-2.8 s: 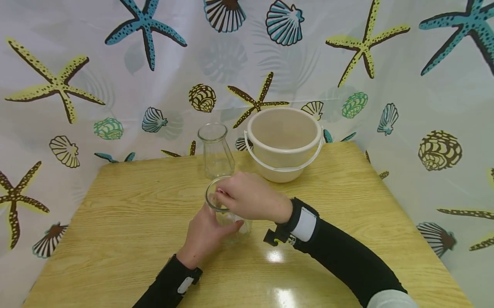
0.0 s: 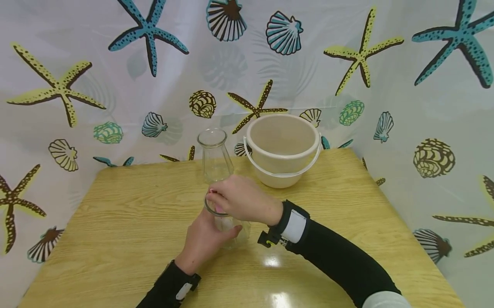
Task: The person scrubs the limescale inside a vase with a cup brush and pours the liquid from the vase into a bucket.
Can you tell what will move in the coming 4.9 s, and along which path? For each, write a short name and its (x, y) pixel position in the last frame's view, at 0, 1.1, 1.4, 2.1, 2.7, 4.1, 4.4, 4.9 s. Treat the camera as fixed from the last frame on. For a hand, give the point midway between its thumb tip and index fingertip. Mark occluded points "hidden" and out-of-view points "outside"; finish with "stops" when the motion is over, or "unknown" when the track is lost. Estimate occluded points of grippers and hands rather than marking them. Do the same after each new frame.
pink-handled cup brush with white sponge head: (221, 210) (232, 210) (225, 214) (221, 211) (230, 213) (227, 203) (231, 197) (242, 192)
right hand: (214, 198) (226, 194) (218, 201) (215, 195) (223, 200) (226, 192) (234, 185) (247, 174)

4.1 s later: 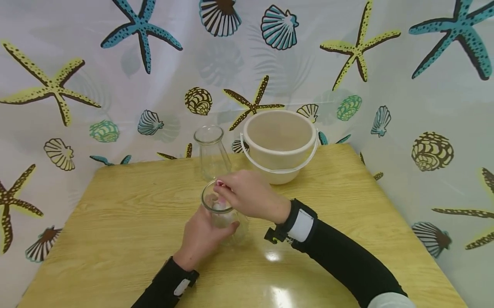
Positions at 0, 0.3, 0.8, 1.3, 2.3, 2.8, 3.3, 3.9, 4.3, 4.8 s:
clear glass vase: (225, 217) (223, 216) (226, 213) (228, 211) stops
pink-handled cup brush with white sponge head: (222, 201) (227, 195) (237, 190) (242, 186) (241, 189) (243, 185) (235, 209) (241, 190) (246, 182) (229, 202)
right hand: (221, 190) (229, 183) (242, 172) (250, 171) (251, 170) (256, 164) (240, 194) (252, 168) (259, 160) (240, 184)

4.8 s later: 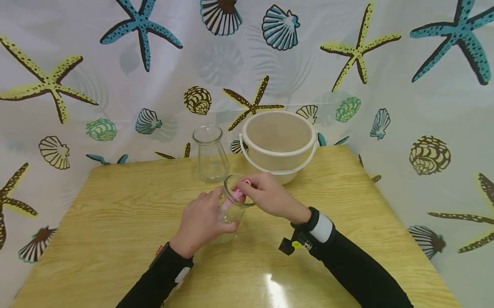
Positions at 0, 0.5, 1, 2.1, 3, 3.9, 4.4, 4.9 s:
pink-handled cup brush with white sponge head: (228, 203) (241, 192) (249, 185) (239, 192) (239, 192) (244, 191) (245, 193) (240, 202)
right hand: (239, 185) (254, 169) (263, 165) (251, 173) (249, 177) (257, 173) (257, 176) (247, 186)

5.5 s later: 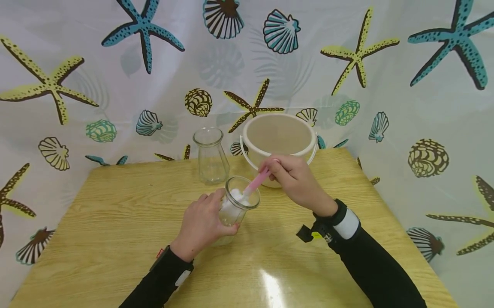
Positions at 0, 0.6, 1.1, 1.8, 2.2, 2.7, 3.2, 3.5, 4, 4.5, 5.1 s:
pink-handled cup brush with white sponge head: (249, 191) (243, 204) (243, 201) (265, 181) (277, 172) (284, 168) (273, 194) (268, 206) (265, 217) (268, 220) (268, 220)
right hand: (264, 168) (248, 188) (252, 183) (283, 160) (309, 150) (310, 158) unknown

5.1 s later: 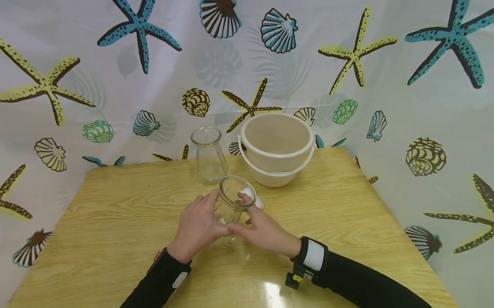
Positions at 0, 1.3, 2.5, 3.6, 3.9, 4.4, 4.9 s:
clear glass vase: (227, 213) (232, 172) (241, 132) (239, 127) (238, 132) (221, 145) (204, 164)
left hand: (232, 206) (236, 170) (248, 134) (254, 130) (251, 130) (229, 136) (204, 155)
right hand: (235, 205) (239, 170) (250, 130) (251, 131) (248, 131) (233, 140) (208, 153)

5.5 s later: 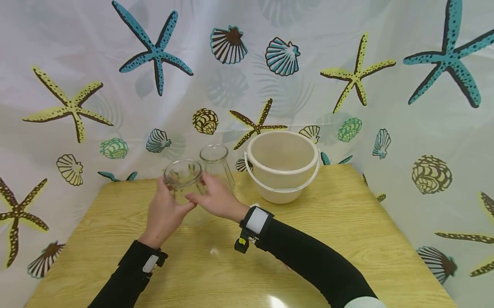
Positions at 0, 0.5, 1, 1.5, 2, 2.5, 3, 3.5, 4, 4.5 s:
clear glass vase: (188, 193) (180, 196) (176, 194) (174, 191) stops
left hand: (190, 186) (181, 187) (177, 183) (175, 180) (170, 183) (190, 189) (211, 176) (213, 170) (217, 171) (218, 173)
right hand: (192, 184) (183, 185) (179, 181) (181, 179) (196, 178) (223, 171) (227, 165) stops

